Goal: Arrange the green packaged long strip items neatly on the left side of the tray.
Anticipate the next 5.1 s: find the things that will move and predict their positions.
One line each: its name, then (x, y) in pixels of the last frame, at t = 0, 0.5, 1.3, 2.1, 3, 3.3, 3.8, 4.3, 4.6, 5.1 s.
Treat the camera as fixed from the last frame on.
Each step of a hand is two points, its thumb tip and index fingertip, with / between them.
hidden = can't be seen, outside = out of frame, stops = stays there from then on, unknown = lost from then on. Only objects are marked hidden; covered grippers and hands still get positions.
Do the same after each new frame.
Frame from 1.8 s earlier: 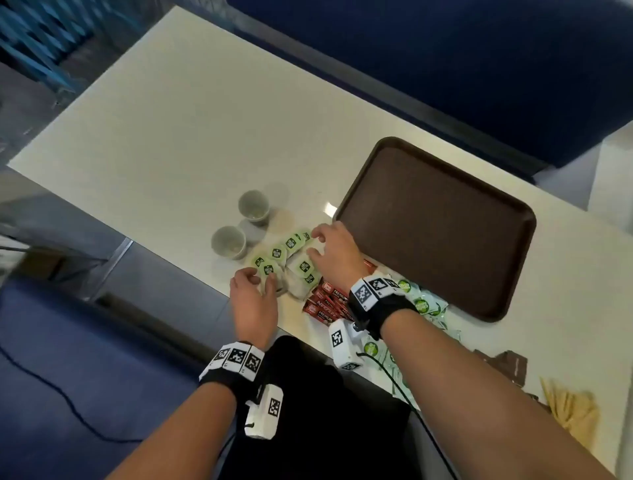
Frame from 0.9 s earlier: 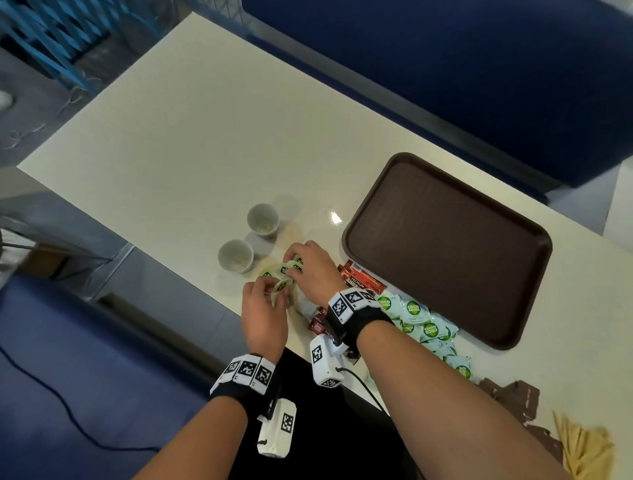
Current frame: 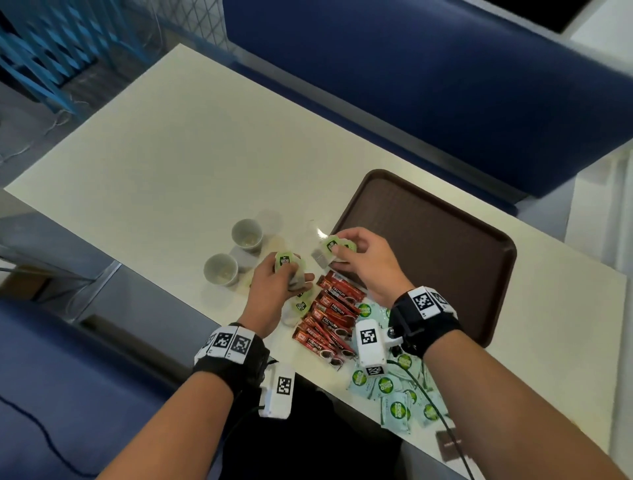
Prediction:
green-tagged tea bag: hidden hidden hidden (397, 156) (395, 144) (396, 142) (396, 136) stops
green-tagged tea bag: hidden hidden hidden hidden hidden hidden hidden (371, 172) (388, 162) (380, 177)
left hand: (291, 268)/(296, 262) (344, 226)/(367, 246) (368, 210)/(373, 216) (363, 187)/(367, 192) (350, 178)/(354, 182) (352, 180)/(355, 184) (353, 177)/(357, 180) (361, 167)/(365, 174) (347, 170)/(349, 179) (341, 174)/(344, 181)
right hand: (333, 248)/(336, 238) (353, 247)/(350, 234) (371, 224)/(382, 212) (387, 196)/(387, 191) (393, 172)/(391, 171) (392, 173)/(394, 166) (401, 169)/(404, 162) (373, 174)/(378, 172) (394, 166)/(396, 165) (384, 175)/(387, 173)

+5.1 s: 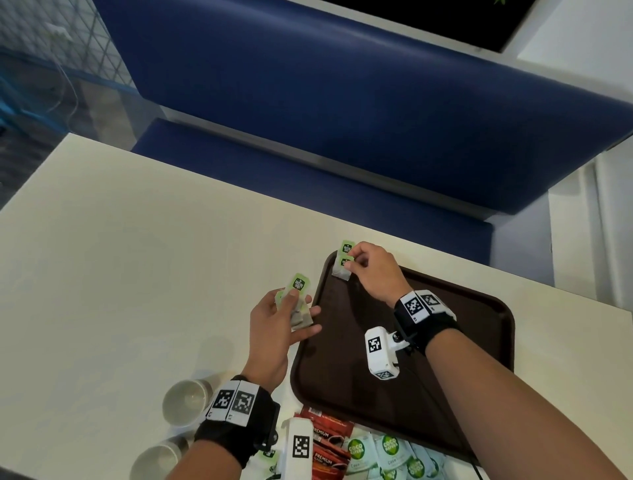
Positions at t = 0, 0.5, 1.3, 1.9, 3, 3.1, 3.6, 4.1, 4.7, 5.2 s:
green-tagged tea bag: (342, 268) (342, 262) (346, 253) stops
green-tagged tea bag: (298, 289) (297, 289) (317, 284) (340, 274) (343, 262) stops
green-tagged tea bag: hidden hidden hidden (293, 307) (316, 306) (317, 305) (348, 276) (337, 279) (340, 272) (340, 272)
green-tagged tea bag: hidden hidden hidden hidden hidden hidden (314, 323) (305, 320) (315, 318) (340, 284)
left hand: (292, 290)/(298, 292) (293, 290)/(299, 292) (315, 288)/(317, 285) (293, 309)/(297, 296) (321, 303)/(310, 297) (326, 303)/(312, 295) (313, 321)/(310, 310) (303, 318)/(300, 308) (313, 314)/(310, 299) (314, 319)/(303, 298)
right hand: (346, 262)/(349, 258) (348, 258)/(350, 256) (321, 280)/(321, 278) (343, 268)/(346, 267) (336, 281)/(332, 285) (328, 293)/(324, 295) (351, 268)/(353, 270) (343, 272)/(345, 270) (342, 275)/(342, 269) (349, 286)/(349, 282)

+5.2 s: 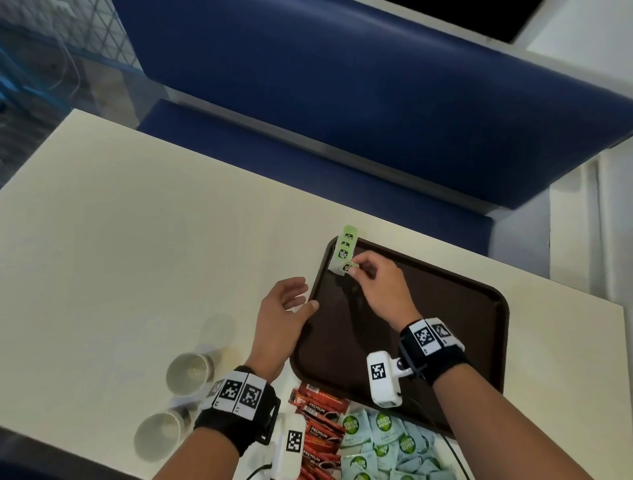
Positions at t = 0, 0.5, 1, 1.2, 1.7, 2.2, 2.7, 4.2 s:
left hand: (315, 299)/(305, 278) (300, 316)/(297, 300) (279, 331)/(281, 320) (256, 352)/(265, 337) (236, 463)/(246, 430) (220, 475)/(227, 431) (226, 459)/(230, 424) (239, 440)/(231, 428)
right hand: (350, 269)/(350, 266) (344, 265)/(343, 260) (352, 271)/(352, 257) (327, 300)/(325, 288) (269, 413)/(272, 405) (256, 439)/(269, 418) (262, 417)/(272, 413) (276, 400)/(263, 381)

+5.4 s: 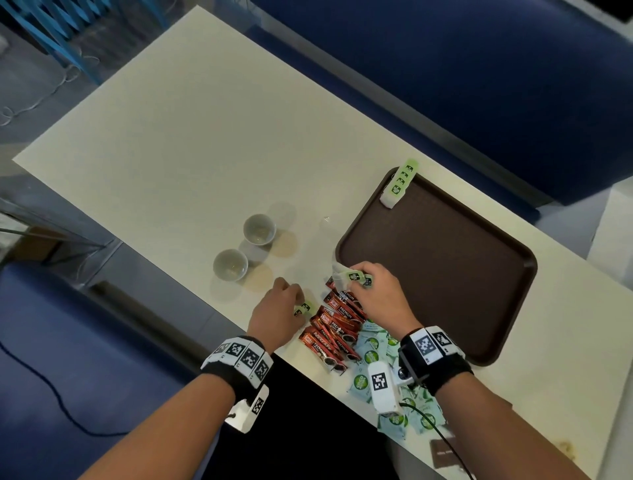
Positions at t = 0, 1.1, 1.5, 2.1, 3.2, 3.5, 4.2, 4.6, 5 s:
green-tagged tea bag: hidden hidden hidden (363, 245) (406, 189) (385, 207) (387, 200) (394, 185) (394, 185)
green-tagged tea bag: hidden hidden hidden (378, 226) (356, 214) (349, 211) (345, 221) (351, 215) (368, 204)
left hand: (306, 313)/(300, 302) (322, 262)/(333, 272) (360, 238)/(376, 251) (363, 211)/(388, 230) (355, 197)/(373, 217) (347, 194)/(366, 215) (342, 204)/(359, 224) (344, 207)/(366, 219) (354, 201)/(377, 212)
right hand: (351, 281)/(348, 274) (390, 263)/(386, 256) (369, 281)/(358, 268) (384, 239)/(391, 197) (407, 183)/(415, 179) (387, 203)/(392, 198) (391, 196)/(396, 190) (388, 183)/(396, 178) (379, 194)/(380, 193)

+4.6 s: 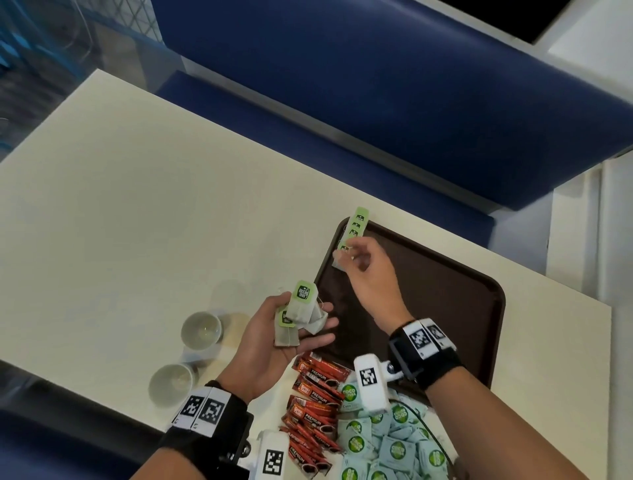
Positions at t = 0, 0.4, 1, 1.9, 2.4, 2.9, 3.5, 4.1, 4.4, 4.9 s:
green-tagged tea bag: (302, 300) (317, 290) (337, 272) (339, 264) stops
green-tagged tea bag: hidden hidden hidden hidden (316, 317) (341, 319) (338, 288) (336, 278) (336, 275) (339, 273)
green-tagged tea bag: hidden hidden hidden hidden hidden (324, 326) (305, 328) (299, 328) (299, 330) (307, 326)
green-tagged tea bag: (286, 328) (298, 320) (277, 326) (270, 331) (295, 328) (301, 336) (281, 341) (275, 343) (275, 345) (283, 335)
left hand: (292, 295)/(320, 299) (302, 286)/(331, 290) (285, 292)/(306, 295) (279, 298)/(298, 298) (285, 283)/(326, 299) (315, 305)/(333, 309) (297, 311)/(312, 310) (290, 312)/(307, 311) (290, 314)/(307, 314) (297, 346)/(304, 309)
right hand: (338, 253)/(345, 244) (326, 283)/(328, 280) (338, 265)/(341, 263) (343, 256)/(348, 247) (310, 311)/(310, 291) (343, 310)/(346, 306) (340, 287)/(344, 284) (341, 276)/(345, 273) (340, 273)/(347, 270) (329, 282)/(328, 275)

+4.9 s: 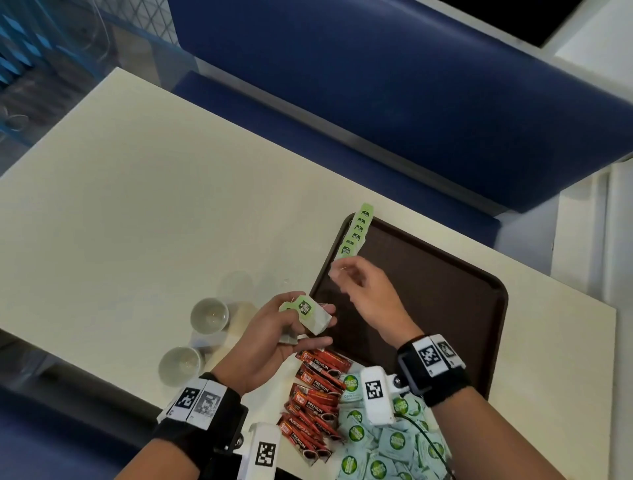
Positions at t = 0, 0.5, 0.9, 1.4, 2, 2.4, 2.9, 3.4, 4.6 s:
green-tagged tea bag: (312, 314) (328, 300) (339, 281) (336, 277) stops
green-tagged tea bag: (288, 322) (297, 321) (287, 328) (283, 331) (288, 330) (304, 328) (333, 293) (332, 290) (334, 287)
left hand: (301, 332)/(309, 298) (304, 334)/(309, 296) (299, 330)/(301, 304) (297, 336)/(300, 307) (282, 282)/(303, 296) (294, 280)/(319, 297) (281, 308)/(289, 316) (270, 315)/(284, 326) (309, 371)/(329, 360)
right hand: (334, 272)/(333, 266) (331, 293)/(330, 290) (344, 276)/(345, 275) (343, 271)/(345, 267) (338, 275)/(340, 268) (312, 324)/(311, 313) (340, 294)/(339, 289) (341, 285)/(343, 281) (296, 445)/(311, 401)

